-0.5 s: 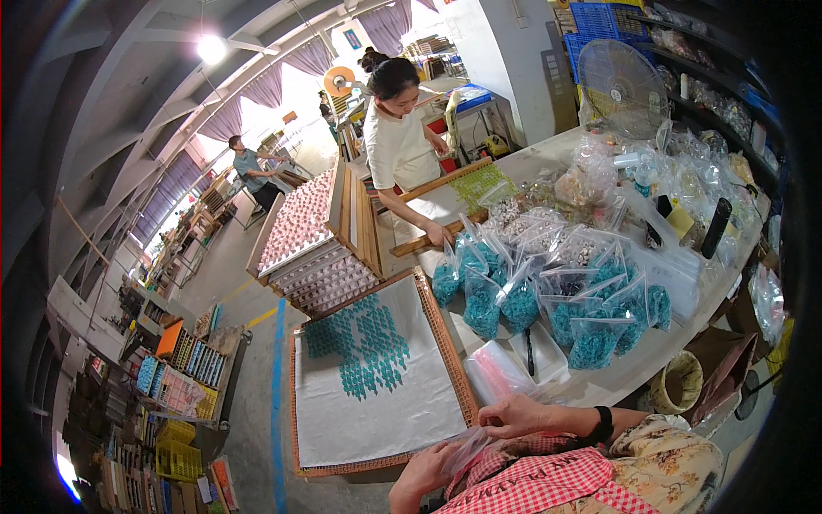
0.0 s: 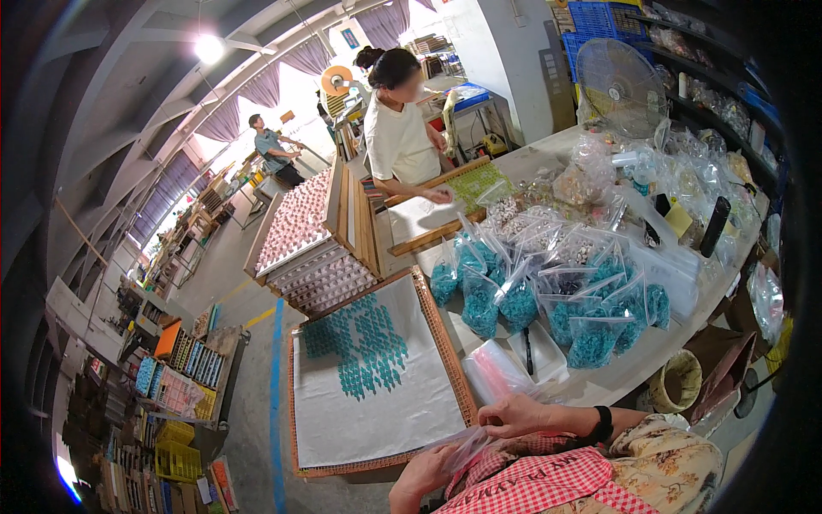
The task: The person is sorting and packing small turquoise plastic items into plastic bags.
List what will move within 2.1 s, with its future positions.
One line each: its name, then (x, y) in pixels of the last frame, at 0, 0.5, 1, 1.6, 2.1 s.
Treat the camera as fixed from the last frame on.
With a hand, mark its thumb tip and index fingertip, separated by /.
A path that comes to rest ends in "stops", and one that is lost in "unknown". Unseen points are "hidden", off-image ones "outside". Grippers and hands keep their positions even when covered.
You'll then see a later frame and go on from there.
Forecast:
small clear zip bag: (467, 450) (451, 437) (425, 466) outside outside
left hand: (457, 467)/(462, 445) (438, 449)/(441, 437) (415, 474)/(415, 464) outside outside
right hand: (486, 432)/(487, 424) (468, 429)/(468, 421) (442, 456)/(441, 448) outside outside

